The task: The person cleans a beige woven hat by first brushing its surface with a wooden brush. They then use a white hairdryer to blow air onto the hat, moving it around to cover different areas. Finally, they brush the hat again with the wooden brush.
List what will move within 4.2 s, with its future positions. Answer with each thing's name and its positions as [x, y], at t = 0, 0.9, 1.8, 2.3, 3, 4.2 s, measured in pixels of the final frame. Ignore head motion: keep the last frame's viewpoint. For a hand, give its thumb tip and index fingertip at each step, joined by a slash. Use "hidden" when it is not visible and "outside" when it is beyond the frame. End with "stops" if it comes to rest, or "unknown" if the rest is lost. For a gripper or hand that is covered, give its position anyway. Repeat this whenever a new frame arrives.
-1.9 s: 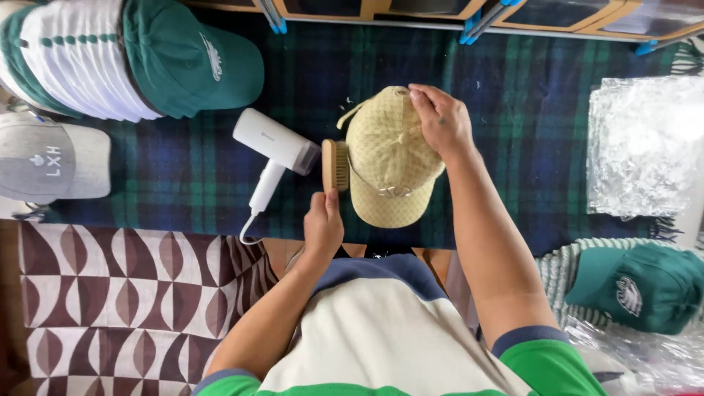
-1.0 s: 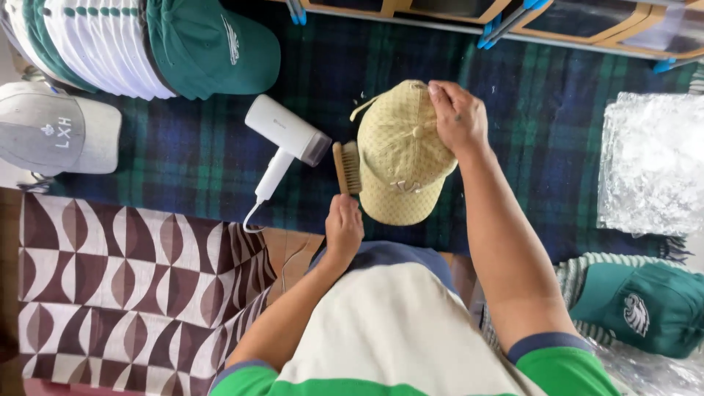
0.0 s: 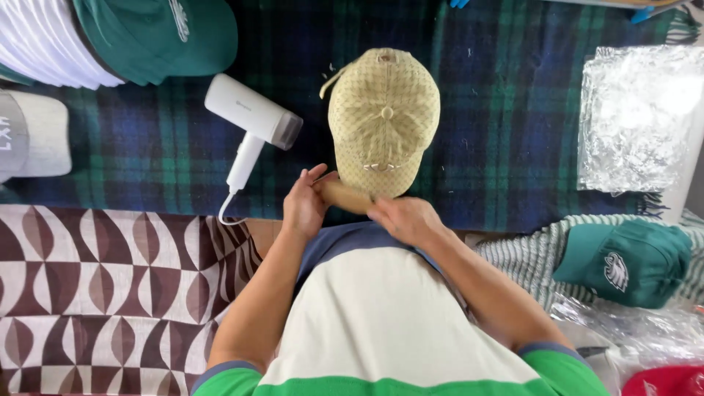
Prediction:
wooden brush: [354, 200] [454, 119] [467, 129] [474, 134] stops
white hairdryer: [253, 120] [253, 120] [253, 120] [253, 120] [255, 108] [414, 28]
left hand: [305, 172]/[324, 166] [341, 169]/[344, 167] [368, 71]/[376, 55] [360, 56]/[377, 61] [264, 143]/[253, 131] [371, 68]/[358, 42]
right hand: [370, 213]/[389, 214] [462, 133]/[451, 155] [435, 95]/[439, 64] [407, 58]/[396, 64] [441, 109]/[446, 92] [379, 137]/[441, 90]

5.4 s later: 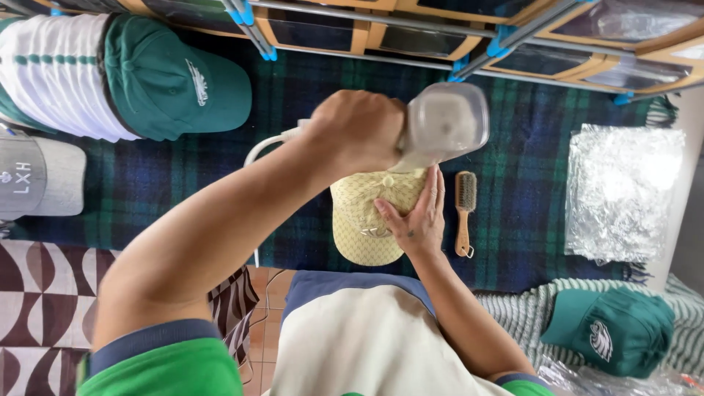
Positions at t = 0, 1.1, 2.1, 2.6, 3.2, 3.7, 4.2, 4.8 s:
white hairdryer: [438, 128] [398, 73] [341, 112] [385, 118] [347, 166] [293, 171] [283, 171] [284, 187]
left hand: [394, 153]/[383, 135] [382, 112]/[371, 101] [337, 155]/[307, 142] [362, 158]/[339, 139] [331, 200]/[309, 174] [293, 205]/[280, 199] [298, 187]/[294, 193] [294, 206]/[292, 206]
right hand: [376, 204]/[437, 165] [421, 173]/[423, 150] [422, 171]/[425, 148] [427, 168]/[425, 150] [399, 143]/[394, 127] [398, 140]/[396, 126] [389, 143]/[395, 124] [389, 141]/[395, 121]

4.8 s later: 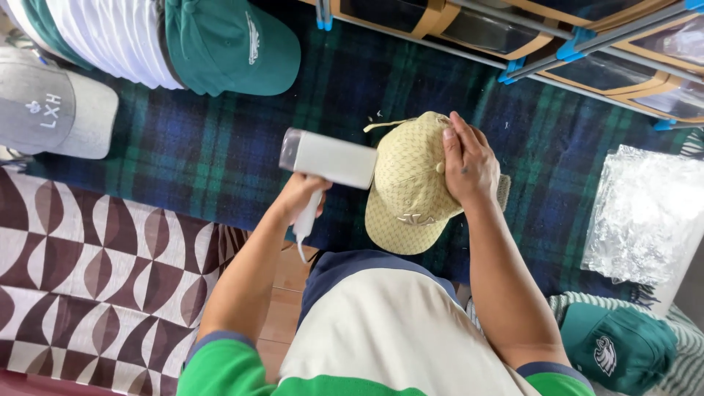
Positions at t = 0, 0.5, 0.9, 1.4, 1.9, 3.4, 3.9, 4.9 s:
white hairdryer: [327, 162] [346, 112] [361, 145] [442, 125] [457, 110] [420, 198] [528, 216] [512, 153]
left hand: [330, 183]/[325, 184] [342, 135]/[338, 132] [351, 180]/[336, 175] [411, 163]/[390, 139] [420, 147]/[401, 127] [442, 229]/[436, 218] [448, 118]/[442, 125] [431, 103]/[425, 110]
right hand: [447, 129]/[452, 111] [446, 129]/[452, 111] [455, 129]/[457, 116] [462, 144]/[456, 127] [467, 140]/[456, 127] [413, 262]/[448, 223] [521, 252]/[516, 274] [503, 200]/[520, 173]

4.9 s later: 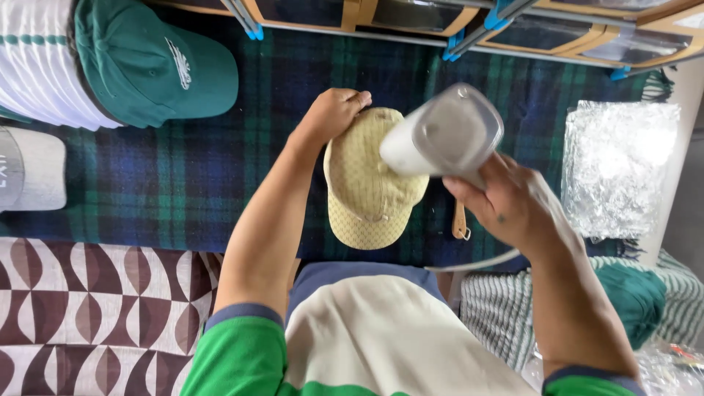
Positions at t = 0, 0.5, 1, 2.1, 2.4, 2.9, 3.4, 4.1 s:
white hairdryer: [443, 136] [468, 101] [464, 146] [471, 168] [477, 209] [468, 179] [460, 167] [477, 178]
left hand: [372, 95]/[370, 102] [400, 168]/[370, 117] [416, 185]/[367, 115] [418, 123]/[403, 132] [411, 108]/[391, 101] [393, 124]/[390, 103] stops
right hand: [442, 186]/[457, 155] [485, 112]/[480, 131] [464, 183]/[477, 179] [477, 188]/[458, 190] [477, 238]/[465, 266] [463, 223]/[473, 216] [443, 206]/[466, 207] [466, 205]/[479, 211]

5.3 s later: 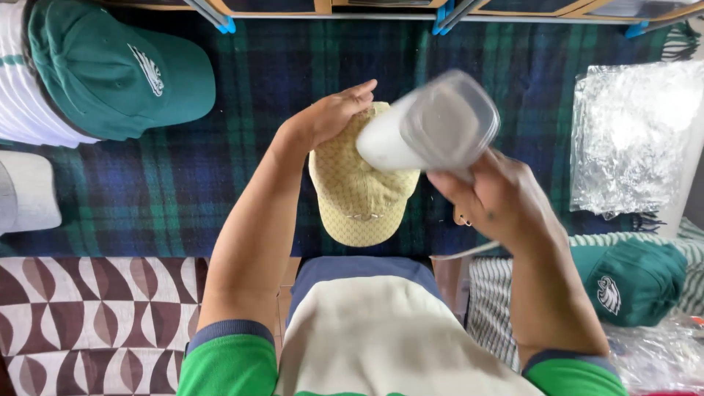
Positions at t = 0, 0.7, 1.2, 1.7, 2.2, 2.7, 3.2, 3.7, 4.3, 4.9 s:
white hairdryer: [431, 128] [472, 195] [444, 223] [434, 239] [432, 202] [439, 233] [434, 203] [447, 234] [435, 234] [462, 186]
left hand: [367, 99]/[377, 84] [294, 174]/[294, 159] [330, 201]/[333, 208] [331, 202]/[332, 212] [330, 201]/[331, 212] [327, 203]/[329, 213] [329, 202]/[330, 213] [328, 205]/[329, 217] [310, 189]/[294, 173] [388, 117]/[389, 110]
right hand: [429, 176]/[452, 154] [476, 218]/[466, 216] [426, 256]/[443, 254] [422, 275]/[443, 267] [421, 240]/[442, 228] [414, 246]/[421, 242] [415, 236]/[442, 233] [429, 249]/[433, 243] [425, 265]/[463, 259] [457, 206]/[451, 206]

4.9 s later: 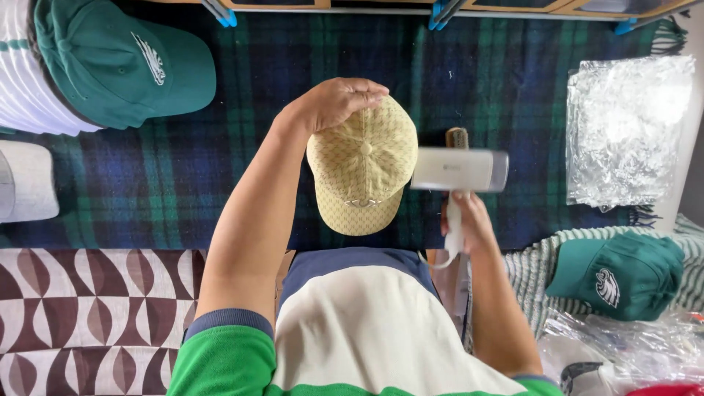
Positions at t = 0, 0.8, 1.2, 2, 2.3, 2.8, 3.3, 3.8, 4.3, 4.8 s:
white hairdryer: [459, 173] [469, 131] [439, 144] [311, 142] [319, 209] [305, 218] [294, 212] [266, 175] [336, 190] [331, 196]
left hand: [385, 94]/[386, 90] [361, 75]/[362, 82] [416, 226]/[409, 172] [315, 192]/[310, 173] [310, 245]/[305, 204] [323, 245]/[316, 228] [318, 232]/[321, 232] [288, 200]/[284, 190] [318, 221]/[309, 199] [328, 231]/[304, 198]
right hand: [454, 192]/[448, 193] [463, 153]/[463, 156] [390, 185]/[389, 179] [365, 103]/[355, 87] stops

